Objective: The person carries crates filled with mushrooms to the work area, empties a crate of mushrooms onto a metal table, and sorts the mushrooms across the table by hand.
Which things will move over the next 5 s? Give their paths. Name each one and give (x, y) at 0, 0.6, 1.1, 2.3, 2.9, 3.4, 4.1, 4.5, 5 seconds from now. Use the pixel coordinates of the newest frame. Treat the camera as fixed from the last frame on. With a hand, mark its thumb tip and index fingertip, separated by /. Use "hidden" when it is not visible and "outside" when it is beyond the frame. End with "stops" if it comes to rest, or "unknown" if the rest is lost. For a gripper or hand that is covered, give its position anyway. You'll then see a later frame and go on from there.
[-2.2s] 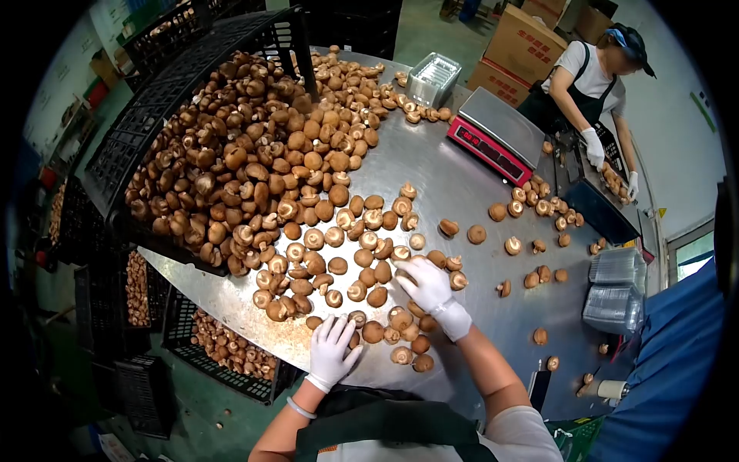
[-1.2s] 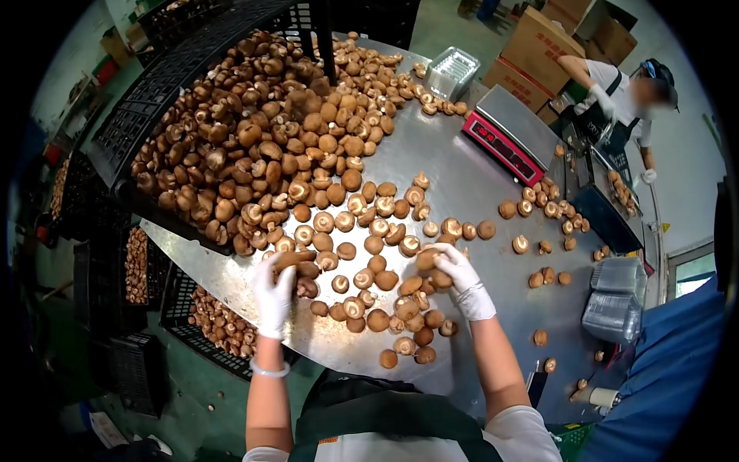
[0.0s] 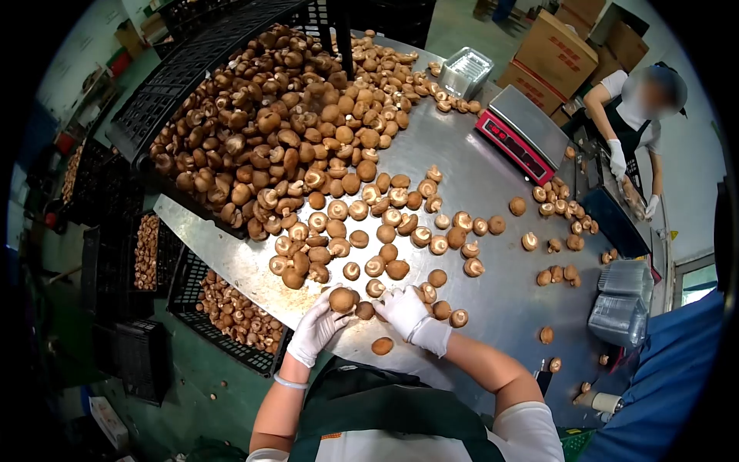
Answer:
handful of brown mushrooms: (398, 303) (392, 289) hidden hidden hidden hidden hidden hidden hidden
handful of shiitake mushrooms: hidden (292, 270) (285, 264) (281, 285) (320, 297) (432, 249) hidden hidden hidden
left hand: (331, 303)/(339, 284) (357, 309)/(348, 286) (305, 278)/(298, 250) (269, 281)/(286, 274) (295, 287)/(309, 281) (324, 288)/(318, 266) (242, 256)/(231, 245) (263, 257)/(249, 246) (263, 253)/(252, 242)
right hand: (383, 316)/(383, 305) (413, 271)/(392, 274) (414, 203)/(405, 202) (327, 253)/(329, 230) (333, 286)/(325, 279) (447, 230)/(434, 234) (400, 206)/(396, 198) (369, 292)/(365, 273) (458, 289)/(469, 274)

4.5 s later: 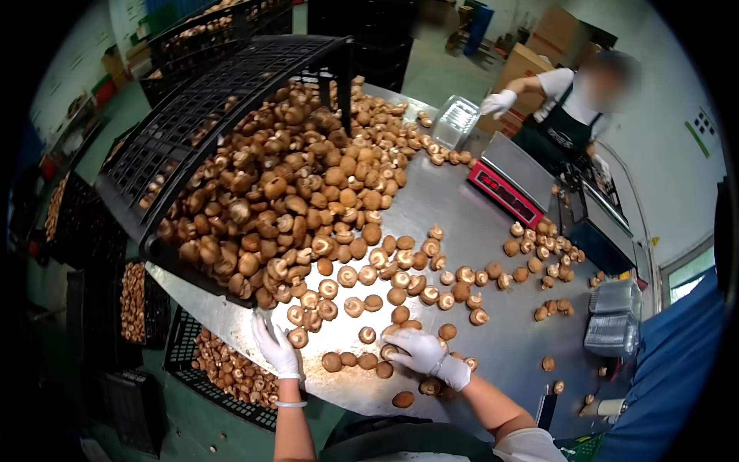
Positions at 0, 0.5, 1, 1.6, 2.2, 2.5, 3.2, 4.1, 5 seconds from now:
round brown mushroom: (521, 275) (521, 275) (521, 275) (543, 257) (529, 256) hidden hidden hidden hidden
left hand: (276, 327)/(260, 316) (276, 323)/(262, 312) (272, 323)/(258, 314) (272, 322)/(257, 313) (274, 322)/(261, 315) (277, 323)/(265, 314) (278, 325)/(266, 315) (347, 152)/(339, 128) (359, 157)/(352, 145)
right hand: (391, 355)/(385, 337) (470, 340)/(479, 326) (488, 280)/(493, 257) (541, 258)/(546, 249) (528, 258)/(531, 250) (418, 280)/(417, 273) (421, 276)/(424, 258) (420, 147)/(412, 150) (366, 149)/(364, 138)

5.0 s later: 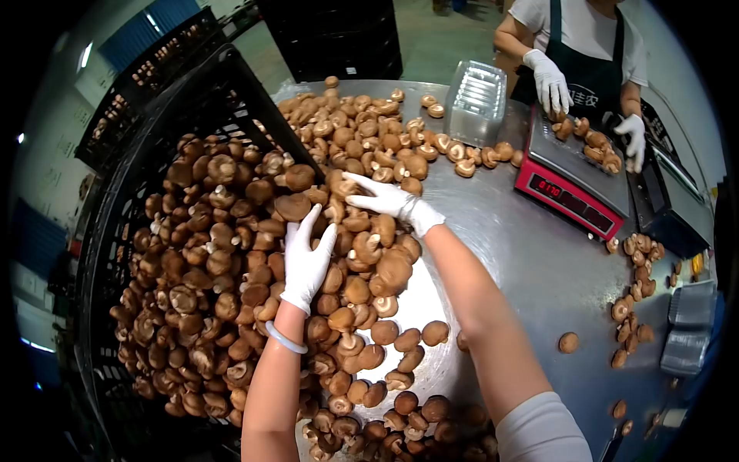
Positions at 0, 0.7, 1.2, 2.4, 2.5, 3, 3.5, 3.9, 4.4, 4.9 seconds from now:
heap of brown mushrooms: (367, 243) (478, 354) (498, 387) outside outside hidden hidden hidden hidden hidden
large shiitake mushroom: hidden hidden hidden hidden hidden (515, 370) (517, 370) (468, 432) hidden hidden
brown mushroom with pale stem: hidden hidden hidden (553, 342) (553, 342) (553, 342) (553, 342) (551, 342) (634, 287) hidden
left hand: (333, 228)/(319, 206) (444, 358)/(427, 324) (487, 409)/(482, 375) outside/(489, 455) (502, 450)/(499, 440) (523, 373)/(528, 364) (528, 380)/(530, 361) (459, 437)/(458, 415) outside (484, 388)/(474, 365)
right hand: (347, 199)/(344, 176) (431, 319)/(417, 300) (500, 363)/(490, 337) (553, 387)/(553, 372) (536, 381)/(529, 368) (552, 388)/(549, 373) (557, 419)/(558, 402) (555, 355)/(561, 334) (632, 292)/(638, 273) (510, 295)/(505, 281)

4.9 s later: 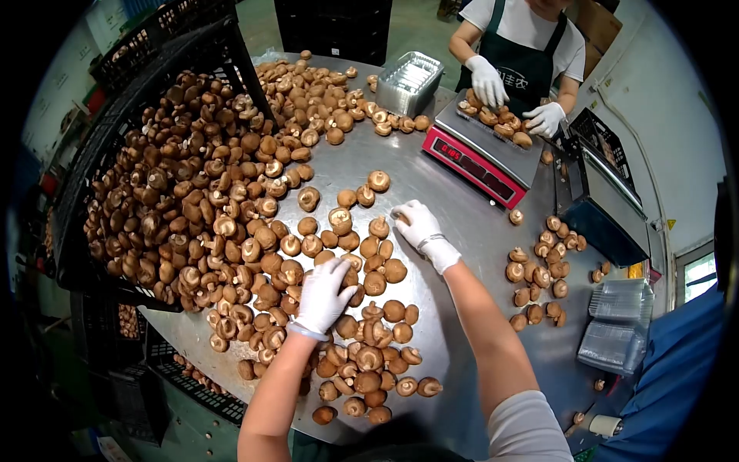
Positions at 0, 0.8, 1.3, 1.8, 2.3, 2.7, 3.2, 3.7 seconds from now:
pair of brown mushrooms: (403, 218) (389, 247) (495, 246) hidden hidden hidden hidden hidden
light brown mushroom: hidden hidden hidden (297, 225) (290, 270) (190, 362) hidden hidden
small bunch of shiitake mushrooms: hidden hidden hidden hidden hidden (325, 295) (349, 335) (387, 358)
left hand: (355, 288)/(347, 263) (339, 290)/(302, 246) (324, 307)/(318, 285) (307, 225)/(304, 211) (268, 266)/(286, 252) (178, 366)/(178, 348) (283, 380)/(272, 363) (367, 385)/(355, 358)
right hand: (395, 223)/(393, 212) (394, 233)/(378, 222) (486, 255)/(494, 226) (346, 231)/(342, 208) (331, 261)/(327, 237) (318, 295)/(318, 278) (360, 351)/(344, 337) (378, 368)/(380, 350)

